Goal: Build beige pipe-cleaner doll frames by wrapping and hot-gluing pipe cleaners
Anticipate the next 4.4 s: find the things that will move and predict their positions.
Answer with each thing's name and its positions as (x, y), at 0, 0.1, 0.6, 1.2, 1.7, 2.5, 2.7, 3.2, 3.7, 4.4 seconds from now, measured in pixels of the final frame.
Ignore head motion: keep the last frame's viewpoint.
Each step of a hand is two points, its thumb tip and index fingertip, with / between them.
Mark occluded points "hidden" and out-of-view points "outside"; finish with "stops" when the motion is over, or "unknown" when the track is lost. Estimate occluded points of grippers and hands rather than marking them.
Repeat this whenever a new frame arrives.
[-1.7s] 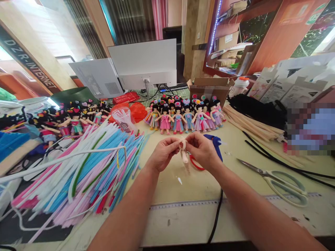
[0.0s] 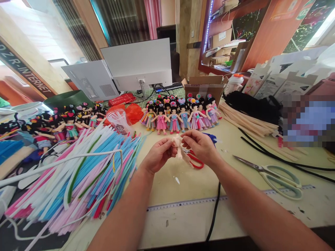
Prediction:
beige pipe-cleaner doll frame: (180, 149) (181, 150) (183, 149) (181, 147) (177, 150) (175, 155) (173, 154) (172, 148) (174, 151) (180, 159)
left hand: (175, 140)/(176, 146) (177, 141)/(177, 147) (180, 142)/(179, 148) (178, 140)/(177, 146) (170, 136)/(170, 139) (176, 146)/(173, 145) (173, 143)/(169, 143) (161, 133)/(162, 137) (169, 139)/(167, 143) (174, 147)/(175, 150)
right hand: (182, 139)/(181, 139) (180, 141)/(181, 141) (182, 140)/(184, 145) (183, 138)/(183, 141) (179, 142)/(185, 143) (173, 152)/(179, 153) (176, 144)/(179, 147) (171, 153)/(173, 152) (175, 155)/(174, 152) (178, 149)/(180, 149)

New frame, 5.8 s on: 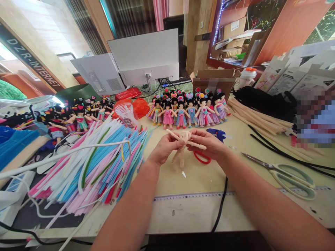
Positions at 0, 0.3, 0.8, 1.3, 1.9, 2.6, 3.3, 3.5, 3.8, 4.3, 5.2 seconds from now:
left hand: (189, 143)/(185, 140) (189, 141)/(186, 139) (189, 140)/(189, 139) (189, 138)/(187, 137) (188, 137)/(182, 137) (187, 138)/(183, 131) (189, 138)/(184, 133) (189, 137)/(183, 132) (190, 137)/(182, 135) (189, 137)/(181, 134) (189, 146)/(194, 134)
right hand: (191, 137)/(189, 137) (191, 135)/(189, 133) (186, 140)/(189, 140) (186, 137)/(188, 139) (184, 136)/(187, 140) (190, 133)/(187, 132) (188, 133)/(192, 136) (186, 136)/(188, 139) (186, 137)/(191, 141) (186, 135)/(190, 140) (189, 140)/(193, 144)

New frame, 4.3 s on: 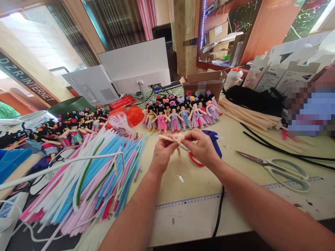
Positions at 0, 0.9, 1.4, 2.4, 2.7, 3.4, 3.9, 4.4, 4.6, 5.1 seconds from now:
beige pipe-cleaner doll frame: (177, 145) (180, 152) (180, 153) (180, 152) (180, 151) (178, 149) (178, 146) stops
left hand: (181, 142)/(174, 139) (182, 151)/(186, 138) (182, 152)/(185, 143) (183, 150)/(185, 143) (181, 147)/(185, 141) (181, 147)/(183, 139) (182, 146)/(179, 138) (183, 143)/(178, 142) (183, 143)/(178, 142) (181, 142)/(176, 145)
right hand: (179, 140)/(183, 144) (181, 145)/(185, 148) (182, 144)/(177, 141) (183, 142)/(177, 144) (181, 141)/(176, 142) (180, 140)/(175, 139) (184, 135)/(186, 139) (183, 139)/(186, 140) (181, 142)/(184, 145) (181, 140)/(182, 144)

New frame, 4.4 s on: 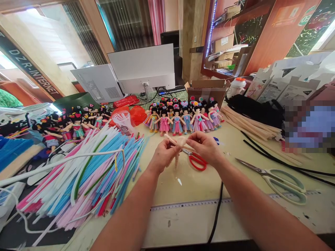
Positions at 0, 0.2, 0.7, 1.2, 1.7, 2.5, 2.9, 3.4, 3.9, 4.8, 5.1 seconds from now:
right hand: (184, 141)/(187, 143) (183, 144)/(185, 148) (182, 142)/(183, 147) (183, 140)/(183, 143) (187, 138)/(185, 136) (187, 140)/(189, 142) (187, 141)/(190, 143) (188, 141)/(188, 140) (190, 141)/(188, 144) unknown

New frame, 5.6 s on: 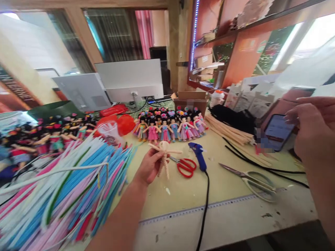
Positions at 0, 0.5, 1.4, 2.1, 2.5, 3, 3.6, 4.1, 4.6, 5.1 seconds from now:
left hand: (166, 152)/(162, 149) (163, 152)/(159, 148) (170, 159)/(166, 154) (169, 158)/(165, 154) (168, 156)/(165, 153) (172, 157)/(169, 156) (166, 156)/(161, 154) (167, 154)/(163, 154) (172, 156)/(168, 156) (173, 156)/(169, 157)
right hand: (299, 107)/(295, 99) (173, 142)/(172, 139) (174, 153)/(168, 151) (175, 152)/(169, 146) (170, 153)/(172, 151) (170, 153)/(172, 152) (172, 150)/(171, 150) (171, 151)/(170, 153) (168, 152)/(168, 152) (168, 153)/(170, 152)

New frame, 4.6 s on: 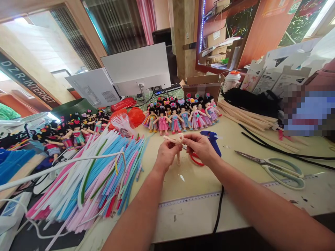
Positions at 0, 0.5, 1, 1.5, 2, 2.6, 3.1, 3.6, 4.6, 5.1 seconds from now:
beige pipe-cleaner doll frame: (178, 146) (180, 146) (180, 146) (178, 145) (180, 146) (180, 146) (180, 146) (179, 145) (171, 142) (175, 142)
left hand: (185, 144)/(180, 144) (186, 144)/(182, 145) (188, 145)/(183, 145) (184, 142)/(179, 143) (187, 143)/(184, 145) (185, 143)/(182, 145) (186, 144)/(181, 145) (185, 143)/(180, 145) (176, 142)/(172, 141) (181, 143)/(176, 144)
right hand: (181, 140)/(180, 140) (181, 140)/(183, 140) (182, 140)/(185, 140) (191, 132)/(189, 133) (183, 142)/(183, 144) (183, 143)/(187, 146) (186, 139)/(190, 142) (187, 137)/(187, 139) (179, 148)/(181, 151) (178, 150)/(179, 154)

